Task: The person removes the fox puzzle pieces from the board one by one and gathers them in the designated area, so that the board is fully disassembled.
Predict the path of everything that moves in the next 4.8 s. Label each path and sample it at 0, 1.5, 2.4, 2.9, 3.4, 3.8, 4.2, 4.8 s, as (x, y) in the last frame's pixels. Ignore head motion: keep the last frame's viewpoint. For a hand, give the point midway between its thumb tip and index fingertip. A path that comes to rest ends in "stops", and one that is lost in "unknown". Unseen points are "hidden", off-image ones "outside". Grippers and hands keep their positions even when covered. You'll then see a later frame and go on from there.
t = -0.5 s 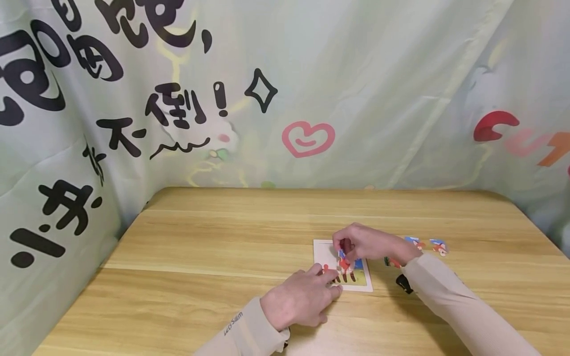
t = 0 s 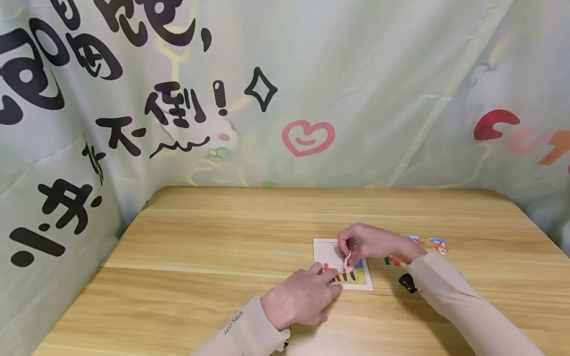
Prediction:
red and blue puzzle piece: (346, 260) (383, 252) (418, 260) stops
right hand: (354, 263) (388, 245) (424, 252) (423, 254) (415, 250) (393, 248) (373, 252) (357, 261)

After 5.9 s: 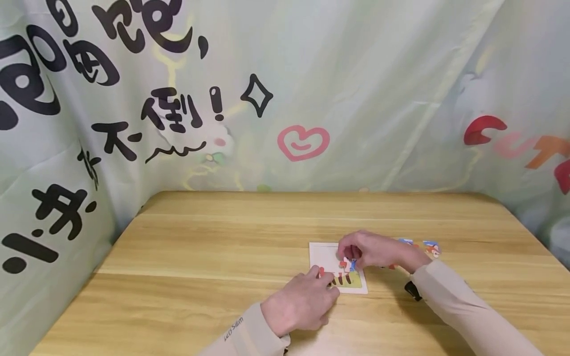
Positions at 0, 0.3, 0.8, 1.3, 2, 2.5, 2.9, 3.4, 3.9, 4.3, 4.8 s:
white and blue fox face puzzle piece: (348, 265) (348, 265) (353, 263) (372, 261) (403, 261) (425, 265) (436, 268) (440, 269) stops
right hand: (354, 268) (355, 266) (359, 260) (376, 258) (409, 257) (430, 262) (439, 265) (443, 268) (436, 261) (400, 258) (365, 260)

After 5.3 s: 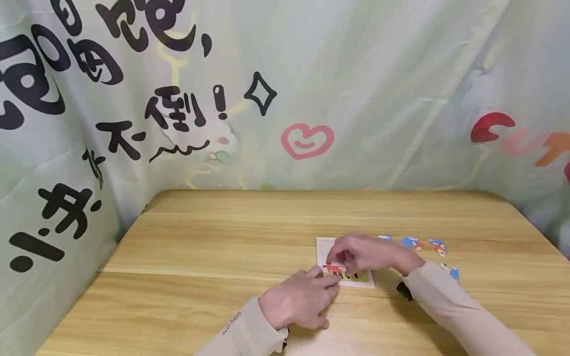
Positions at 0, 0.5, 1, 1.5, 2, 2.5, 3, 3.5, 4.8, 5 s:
red and green fox tail puzzle piece: (331, 270) (332, 269) (334, 269) (338, 267) (337, 266) (330, 263) (346, 257) (381, 261) (400, 288) (400, 288)
left hand: (340, 310) (340, 311) (345, 318) (344, 316) (346, 317) (348, 317) (349, 317) (346, 312) stops
right hand: (343, 272) (342, 273) (346, 274) (345, 268) (342, 269) (334, 268) (354, 252) (388, 258) (401, 280) (392, 274)

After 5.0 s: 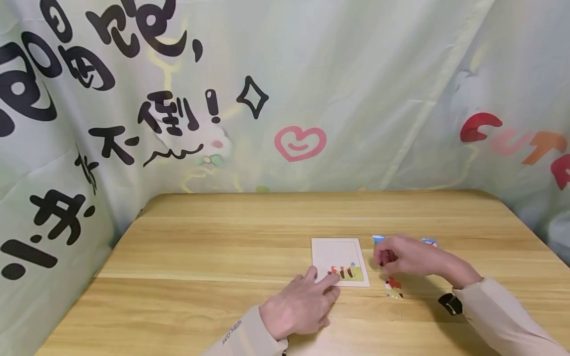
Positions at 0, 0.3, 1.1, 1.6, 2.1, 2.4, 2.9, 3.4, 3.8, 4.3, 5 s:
fox legs puzzle piece: (342, 273) (342, 273) (341, 273) (341, 273) (343, 271) (342, 269) (345, 260) (372, 262) (385, 268) (406, 279) (419, 292)
right hand: (385, 273) (367, 266) (348, 272) (350, 274) (352, 272) (351, 272) (350, 258) (371, 259) (390, 265) (411, 275) (425, 287)

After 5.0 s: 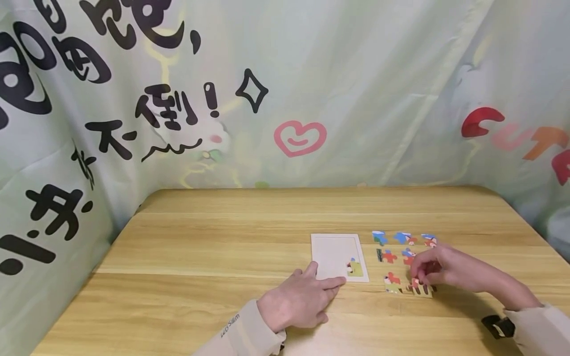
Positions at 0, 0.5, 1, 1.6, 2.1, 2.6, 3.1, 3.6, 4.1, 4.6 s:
yellow-green corner puzzle piece: (355, 268) (355, 268) (355, 268) (355, 268) (354, 269) (354, 269) (354, 268) (355, 267) (374, 262) (399, 265)
right hand: (425, 283) (419, 273) (388, 266) (362, 265) (357, 268) (359, 270) (358, 272) (360, 265) (379, 257) (402, 261)

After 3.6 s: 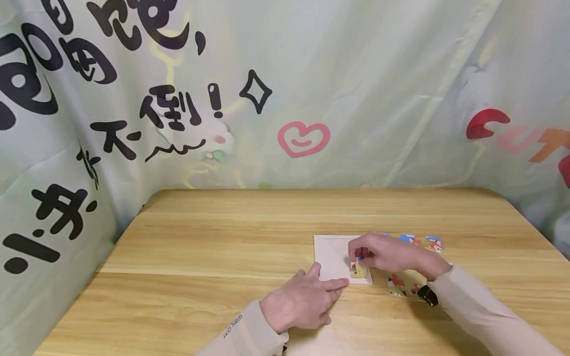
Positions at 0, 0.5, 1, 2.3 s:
yellow-green corner puzzle piece: (359, 269) (378, 264) (403, 267) (454, 294)
right hand: (364, 266) (383, 259) (407, 263) (455, 285)

